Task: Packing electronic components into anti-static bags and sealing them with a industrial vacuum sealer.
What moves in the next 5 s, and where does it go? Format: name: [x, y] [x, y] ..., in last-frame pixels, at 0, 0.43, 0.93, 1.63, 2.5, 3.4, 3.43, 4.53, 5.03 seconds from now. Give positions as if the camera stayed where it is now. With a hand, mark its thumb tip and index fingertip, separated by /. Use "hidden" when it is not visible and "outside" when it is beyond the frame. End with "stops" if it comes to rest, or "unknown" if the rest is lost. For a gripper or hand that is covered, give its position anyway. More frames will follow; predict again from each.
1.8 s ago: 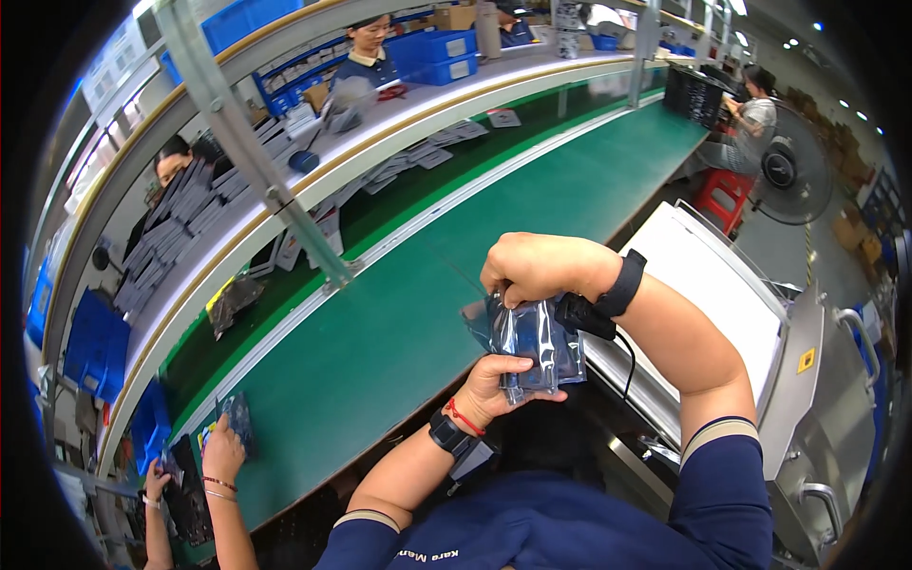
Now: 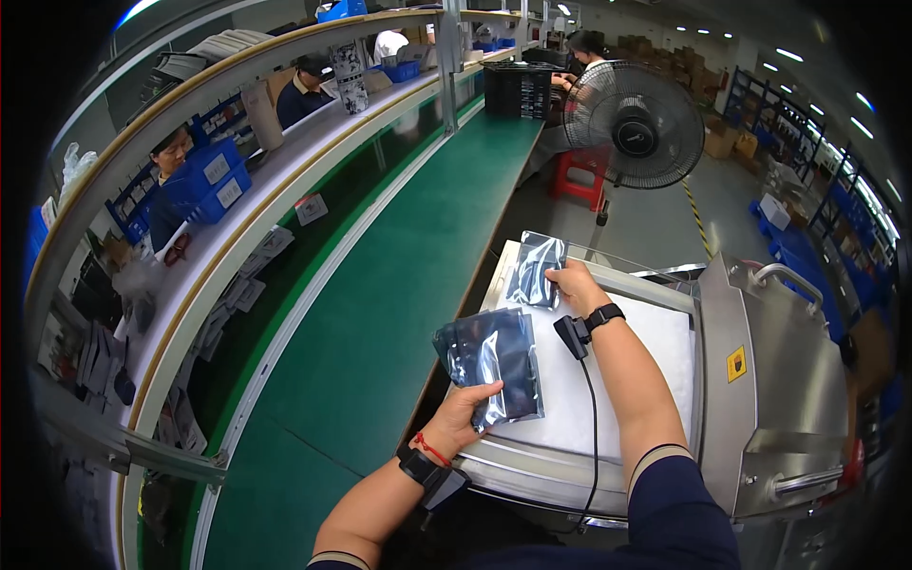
stack of anti-static bags: [492, 363] [488, 361] [494, 362] [492, 363] [489, 360] [548, 327] [566, 318] [528, 319] [495, 334]
left hand: [498, 386]/[504, 371] [498, 382]/[504, 369] [502, 384]/[507, 371] [502, 384]/[508, 369] [500, 381]/[503, 368] [531, 375]/[536, 359] [530, 372]/[536, 359] [523, 359]/[534, 352] [509, 352]/[517, 345]
right hand: [543, 268]/[544, 268] [550, 272]/[555, 278] [544, 255]/[524, 250] [546, 249]/[542, 250] [516, 332]/[532, 343] [597, 248]/[611, 256] [594, 246]/[607, 256] [574, 309]/[570, 302] [539, 374]/[537, 335]

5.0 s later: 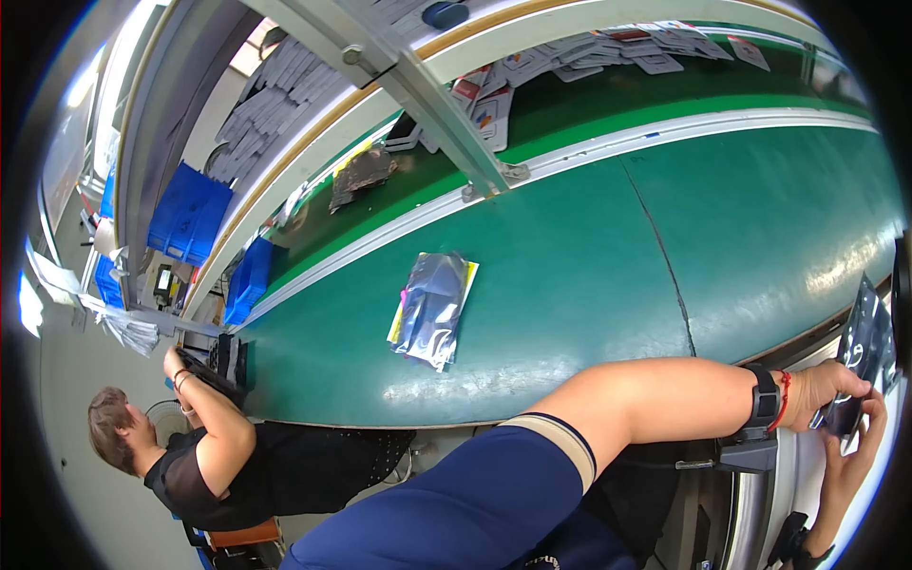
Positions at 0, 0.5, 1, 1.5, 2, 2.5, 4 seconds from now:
stack of anti-static bags: [859, 359] [859, 356] [840, 354] stops
left hand: [862, 393]/[866, 396] [860, 391]/[865, 397] [837, 385]/[846, 382] [836, 382]/[843, 380] unknown
right hand: [836, 432]/[866, 401] [868, 437]/[880, 406] unknown

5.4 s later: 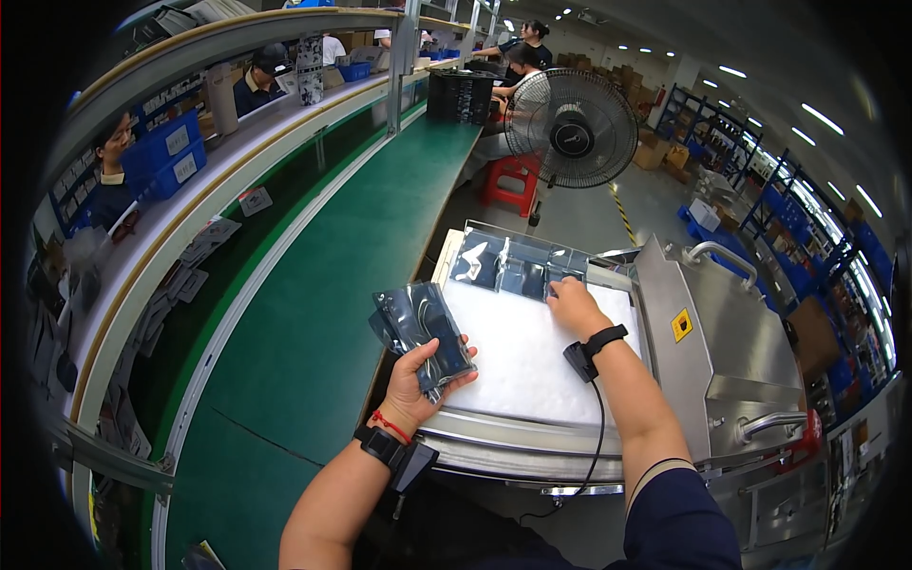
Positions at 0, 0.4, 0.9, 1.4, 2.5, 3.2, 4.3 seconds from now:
anti-static bag with component: hidden hidden hidden [472, 312] [592, 283] stops
left hand: [435, 341]/[456, 335] [437, 338]/[459, 333] [411, 333]/[448, 330] [429, 335]/[453, 329] unknown
right hand: [551, 297]/[557, 291] [581, 283]/[583, 274] [465, 385]/[448, 349] [509, 326]/[498, 308] [590, 306]/[586, 295] [463, 381]/[441, 352] [609, 300]/[611, 298]

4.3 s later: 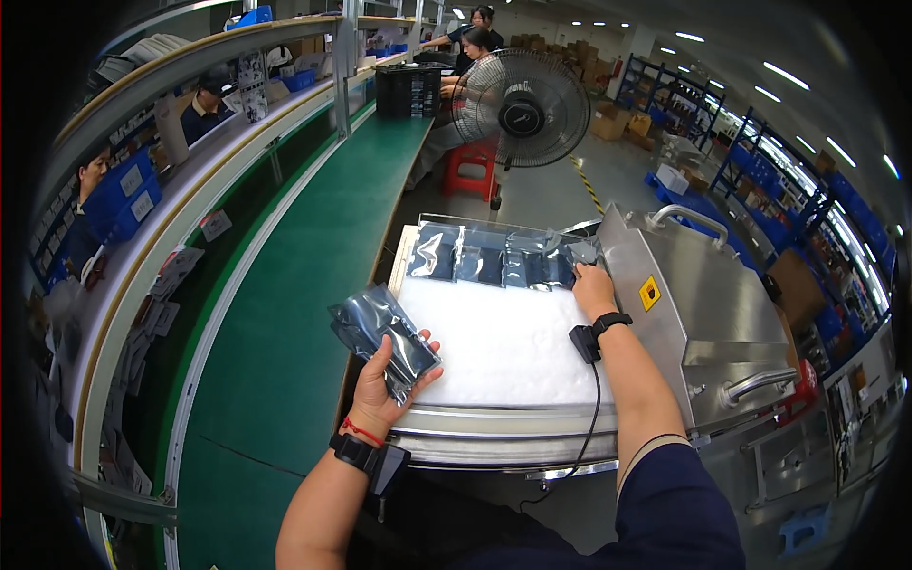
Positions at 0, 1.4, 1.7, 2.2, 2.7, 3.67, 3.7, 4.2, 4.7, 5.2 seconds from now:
anti-static bag with component: [584, 256] [581, 260] [578, 261] [567, 254] [569, 260] [572, 271] stops
sealer's wire clamp bar: [499, 224] [499, 224] [499, 224] [499, 224] [486, 224] [490, 222] [491, 222] [499, 245] stops
right hand: [576, 276]/[578, 274] [549, 289]/[570, 263] [550, 291]/[565, 266] [554, 262]/[565, 231] [546, 239]/[531, 230] [549, 238]/[542, 234] [549, 237]/[543, 233] [559, 221]/[560, 216] [565, 246]/[564, 241] [501, 293]/[527, 268]

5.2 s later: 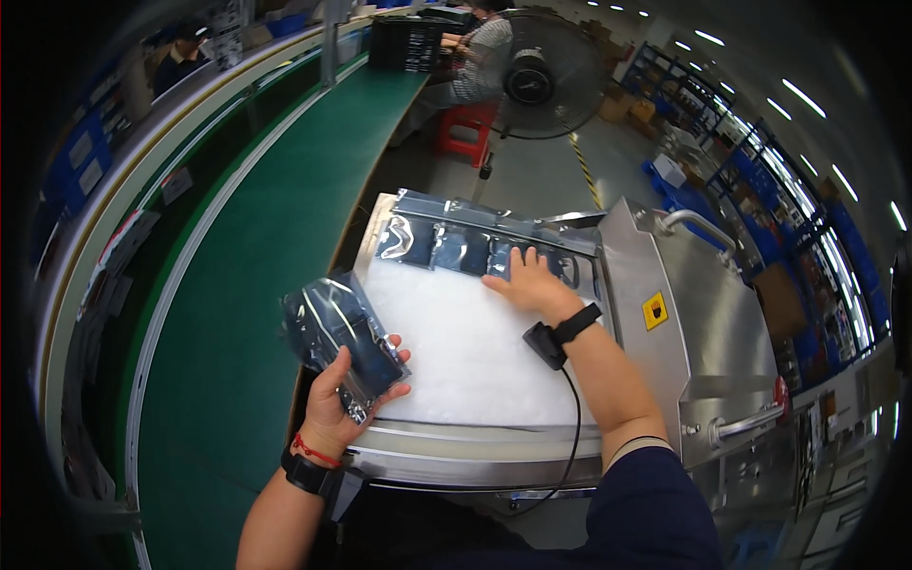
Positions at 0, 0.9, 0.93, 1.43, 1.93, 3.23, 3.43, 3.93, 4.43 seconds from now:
stack of anti-static bags: [343, 338] [352, 337] [350, 337] [337, 323] [403, 447] [328, 443] [334, 437] [308, 429] [313, 436]
anti-static bag with component: hidden hidden hidden hidden hidden [445, 377] [429, 376] [395, 379] [400, 381]
left hand: [344, 346]/[383, 335] [349, 341]/[387, 332] [349, 341]/[386, 331] [367, 354]/[390, 330] [347, 451]/[383, 414] [330, 437]/[341, 418] [326, 433]/[340, 419] [303, 429]/[312, 415] [309, 437]/[315, 417]

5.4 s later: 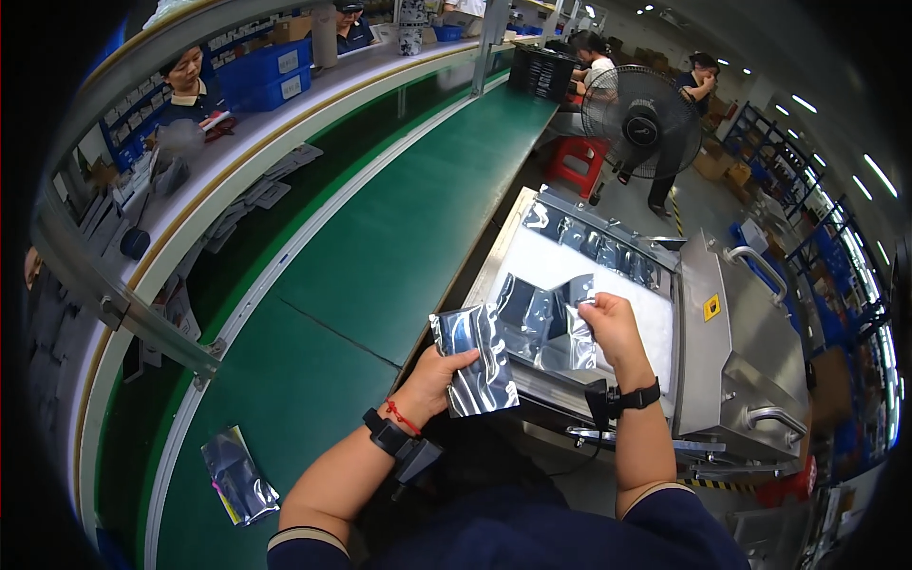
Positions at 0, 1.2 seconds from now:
stack of anti-static bags: [475, 359] [548, 362]
left hand: [477, 353]/[483, 342] [551, 363]/[537, 328]
right hand: [577, 308]/[576, 313] [562, 348]/[561, 350]

